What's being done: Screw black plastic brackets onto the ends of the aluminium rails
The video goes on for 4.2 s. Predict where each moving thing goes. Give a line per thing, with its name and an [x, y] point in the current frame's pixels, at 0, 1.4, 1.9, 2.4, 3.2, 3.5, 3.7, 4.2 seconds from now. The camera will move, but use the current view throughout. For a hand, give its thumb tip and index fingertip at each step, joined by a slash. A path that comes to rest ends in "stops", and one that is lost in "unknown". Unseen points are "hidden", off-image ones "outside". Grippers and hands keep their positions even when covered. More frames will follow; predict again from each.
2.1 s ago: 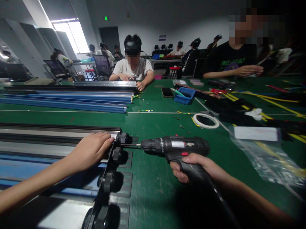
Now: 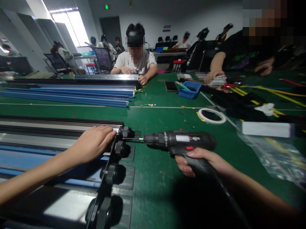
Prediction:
right hand: [188, 153]/[183, 164] [188, 153]/[180, 163] [187, 153]/[179, 164] [187, 152]/[184, 164] [185, 151]/[178, 163] [186, 152]/[182, 165] [185, 152]/[179, 163] [185, 153]/[172, 158]

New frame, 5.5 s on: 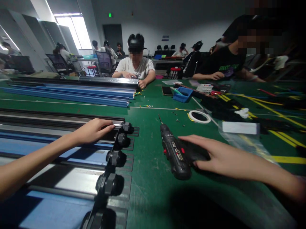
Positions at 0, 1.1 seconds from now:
right hand: [192, 158]/[177, 136] [166, 116]/[170, 119]

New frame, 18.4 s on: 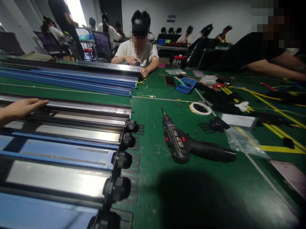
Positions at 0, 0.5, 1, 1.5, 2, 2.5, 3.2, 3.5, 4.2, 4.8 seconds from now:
black plastic bracket: [215, 125] [215, 125] [215, 125] [215, 125] [215, 125] [215, 125] [215, 125] [215, 125] [215, 122] [146, 115]

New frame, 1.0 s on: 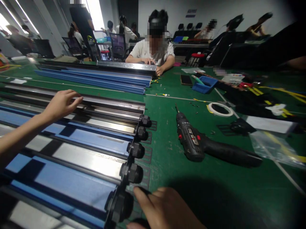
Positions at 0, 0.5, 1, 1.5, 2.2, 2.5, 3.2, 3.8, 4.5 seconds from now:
black plastic bracket: [237, 127] [237, 127] [237, 127] [237, 127] [237, 127] [237, 127] [237, 123] [160, 111] [157, 112]
left hand: [86, 102]/[85, 102] [103, 115]/[105, 113] [103, 116]/[104, 114] [102, 116]/[103, 115] [104, 114]/[103, 114] [121, 101]/[119, 102] [132, 106]/[126, 110] [132, 104]/[125, 110] [142, 117]/[146, 111]
right hand: [128, 227]/[134, 196] [109, 228]/[120, 196] outside/[119, 192] outside/[119, 188] [184, 140]/[179, 145] [230, 108]/[229, 112] [236, 117]/[255, 124] [163, 110]/[167, 107] [153, 108]/[164, 105]

